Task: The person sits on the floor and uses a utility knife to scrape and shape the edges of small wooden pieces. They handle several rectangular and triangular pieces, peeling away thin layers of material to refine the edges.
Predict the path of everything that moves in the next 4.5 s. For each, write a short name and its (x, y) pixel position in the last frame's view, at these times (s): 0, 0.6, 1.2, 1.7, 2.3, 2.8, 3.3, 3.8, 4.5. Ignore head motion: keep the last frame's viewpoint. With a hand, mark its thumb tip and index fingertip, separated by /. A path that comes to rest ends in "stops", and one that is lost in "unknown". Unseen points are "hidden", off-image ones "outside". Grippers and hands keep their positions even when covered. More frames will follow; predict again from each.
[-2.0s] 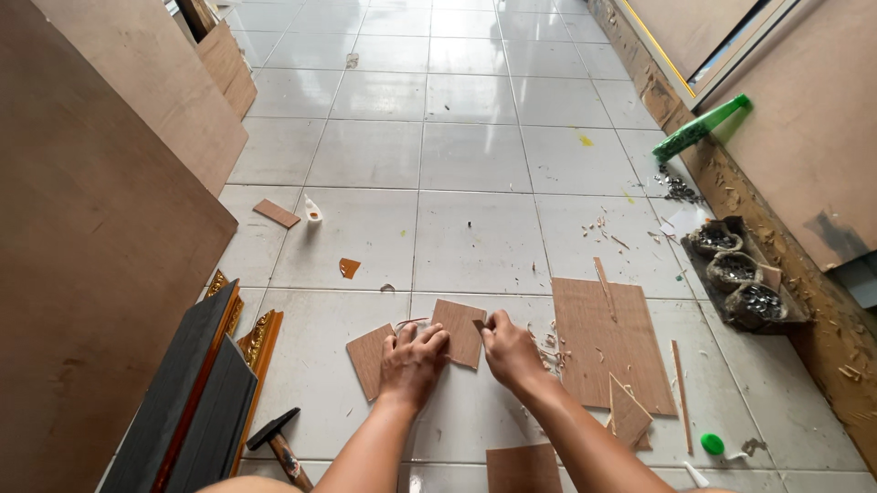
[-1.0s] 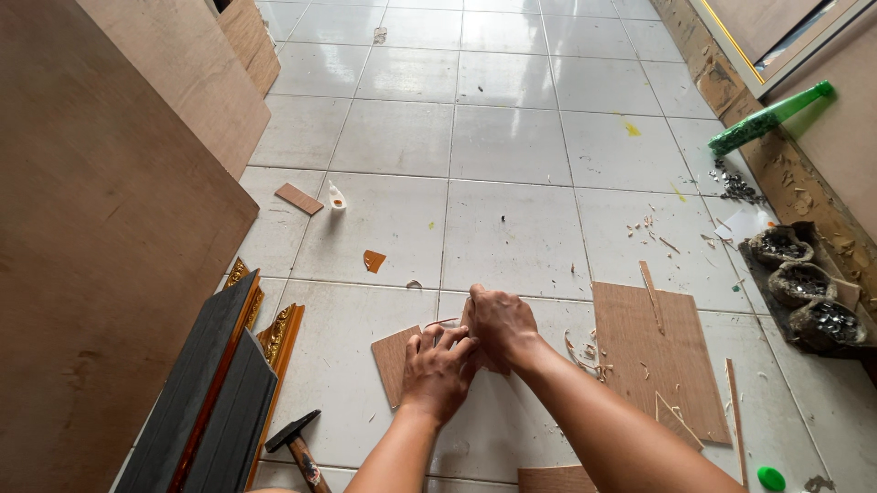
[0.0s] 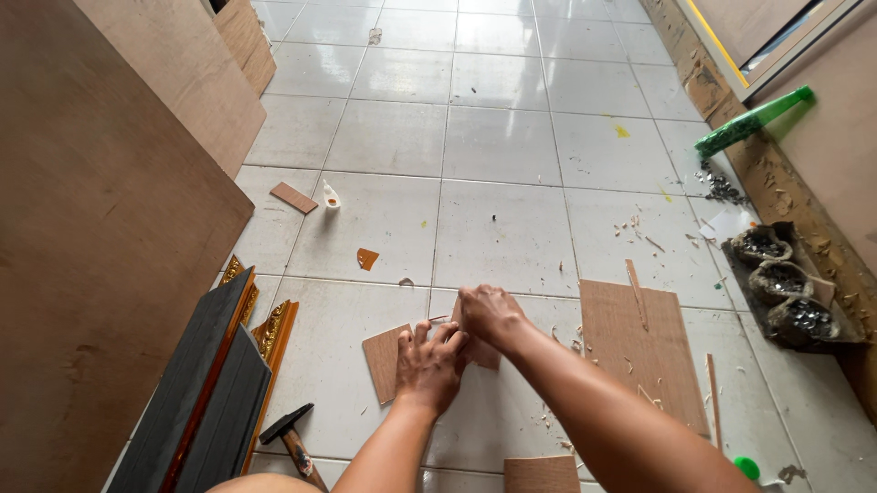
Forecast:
utility knife blade: hidden hidden (549, 340) (494, 312) hidden hidden hidden hidden (574, 442)
small plywood piece: (473, 341) (479, 334) (493, 317) (483, 332) (477, 339) (478, 340) (478, 341) (486, 328) (533, 370)
left hand: (465, 352)/(465, 343) (464, 358)/(463, 345) (473, 319)/(470, 330) (475, 371)/(477, 332) (468, 350)/(465, 334) (468, 349)/(465, 334) (466, 347)/(458, 342) (466, 347)/(460, 331) (514, 338)/(507, 363)
right hand: (472, 304)/(470, 305) (512, 373)/(510, 384) (548, 328)/(552, 349) (495, 305)/(504, 327) (469, 297)/(478, 307) (470, 297)/(478, 304) (468, 300)/(473, 312) (505, 370)/(512, 374) (535, 367)/(532, 354)

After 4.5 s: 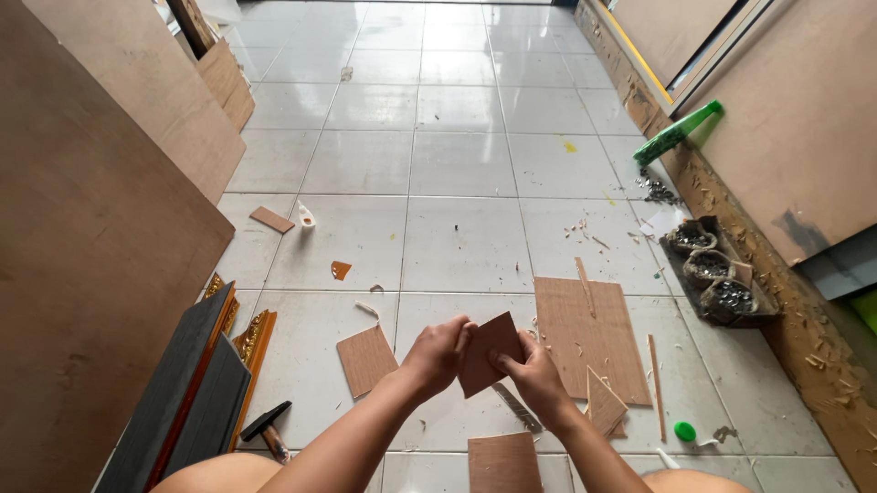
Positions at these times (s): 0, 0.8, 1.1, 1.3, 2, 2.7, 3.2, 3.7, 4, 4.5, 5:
utility knife blade: (517, 407) (517, 407) (517, 407) (517, 407) (517, 407) (517, 407) (506, 393) (501, 389) (504, 390) (489, 354) (490, 365)
small plywood piece: (489, 353) (485, 366) (484, 376) (486, 367) (475, 363) (444, 337) (458, 345) (461, 342) (462, 342) (466, 345) (482, 353)
triangular plywood piece: hidden hidden hidden hidden (498, 358) (551, 334) (563, 341) stops
left hand: (469, 325)/(465, 348) (467, 385)/(467, 381) (483, 350)/(477, 366) (474, 373)/(475, 357) (470, 346)/(468, 359) (443, 342)/(439, 335) (454, 356)/(446, 360) (458, 356)/(448, 358) (460, 350)/(450, 357) (466, 363)/(457, 353) (478, 359)/(477, 364)
right hand: (491, 351)/(490, 341) (486, 374)/(489, 360) (496, 342)/(484, 354) (495, 363)/(492, 344) (491, 350)/(497, 334) (562, 332)/(567, 323) (514, 404)/(514, 399) (512, 400)/(509, 396) (514, 398)/(512, 398) (498, 375)/(494, 356) (494, 372)/(489, 369)

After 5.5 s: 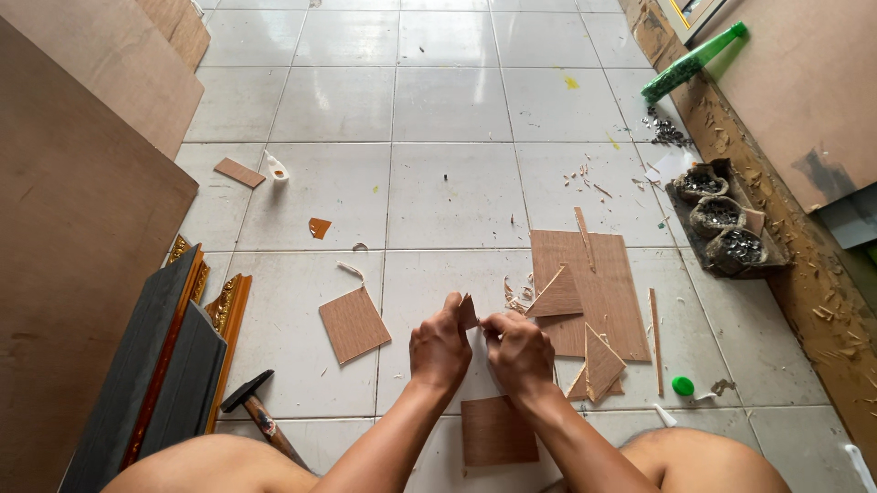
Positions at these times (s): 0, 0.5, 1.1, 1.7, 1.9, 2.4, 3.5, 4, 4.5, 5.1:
utility knife blade: (481, 326) (481, 325) (485, 322) (483, 323) (480, 322) (475, 319) (468, 325) (467, 337) (465, 335) (467, 326)
small plywood piece: (467, 312) (465, 314) (468, 317) (466, 315) (471, 315) (440, 310) (445, 326) (445, 324) (444, 321) (449, 331)
left hand: (456, 325)/(462, 317) (451, 330)/(454, 311) (458, 324)/(463, 315) (458, 327)/(461, 315) (462, 327)/(460, 319) (448, 325)/(441, 313) (438, 329)/(448, 330) (434, 322)/(448, 337) (433, 326)/(444, 338) (439, 331)/(455, 342)
right hand: (486, 331)/(479, 328) (491, 335)/(485, 328) (497, 331)/(490, 324) (489, 332)/(484, 331) (490, 332)/(488, 335) (485, 334)/(480, 324) (481, 332)/(475, 332) (481, 343)/(479, 346) stops

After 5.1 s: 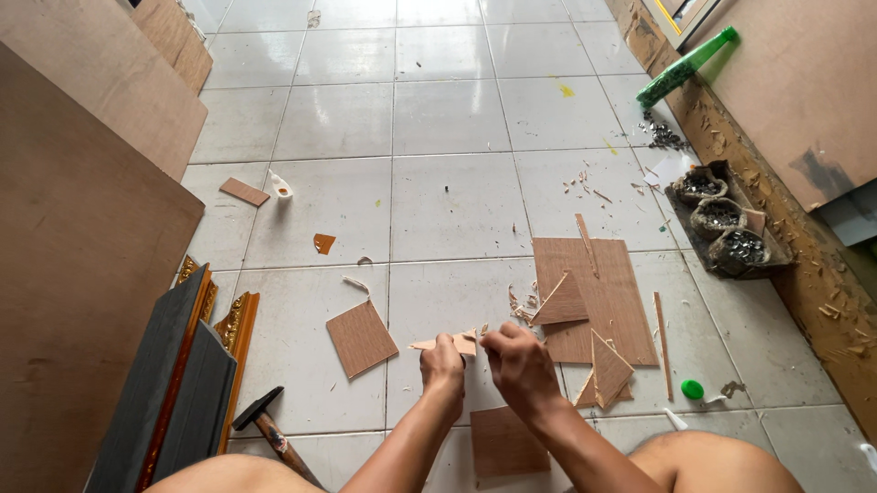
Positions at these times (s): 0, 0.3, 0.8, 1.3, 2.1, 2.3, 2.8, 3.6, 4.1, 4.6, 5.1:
utility knife blade: (471, 338) (474, 356) (475, 354) (469, 352) (471, 336) (476, 342) (473, 349) (472, 348) (485, 339) (475, 340) (483, 335)

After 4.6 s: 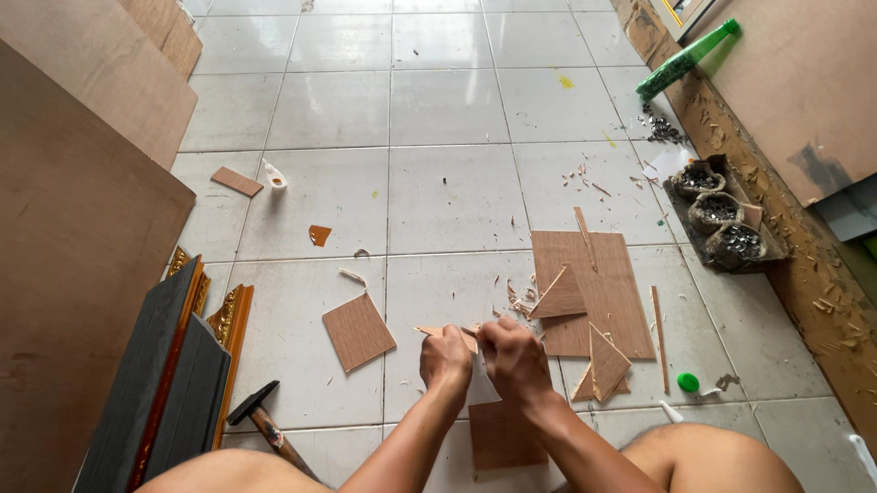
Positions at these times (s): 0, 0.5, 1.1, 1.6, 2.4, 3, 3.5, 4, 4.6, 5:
utility knife blade: (470, 333) (478, 327) (476, 334) (479, 333) (506, 299) (488, 308) (506, 306) (488, 320) (467, 346) (461, 344)
small plywood piece: (456, 337) (459, 335) (459, 337) (460, 338) (465, 326) (445, 302) (472, 307) (443, 327) stops
left hand: (444, 331)/(455, 352) (443, 330)/(454, 352) (443, 330)/(455, 351) (445, 332)/(455, 352) (488, 327)/(488, 326) (445, 304)/(435, 307) (460, 305)/(445, 303) (430, 316)/(431, 341) stops
right hand: (483, 337)/(484, 347) (490, 340)/(489, 345) (489, 343)/(490, 353) (490, 340)/(491, 350) (505, 310)/(513, 307) (494, 326)/(502, 319) (504, 316)/(516, 318) (488, 335)/(499, 334) (487, 349)/(484, 356) (490, 349)/(482, 360)

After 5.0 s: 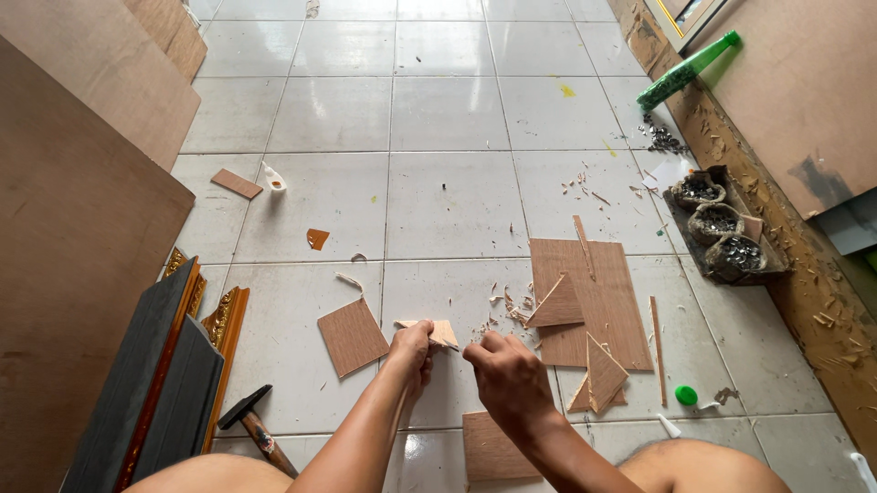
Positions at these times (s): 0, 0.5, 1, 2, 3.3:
utility knife blade: (456, 349) (461, 353) (456, 351) (450, 334) (452, 332)
right hand: (485, 354)/(476, 366) (481, 355)/(483, 368) (478, 354)/(478, 364) (472, 341)/(469, 351) (477, 342)/(473, 354)

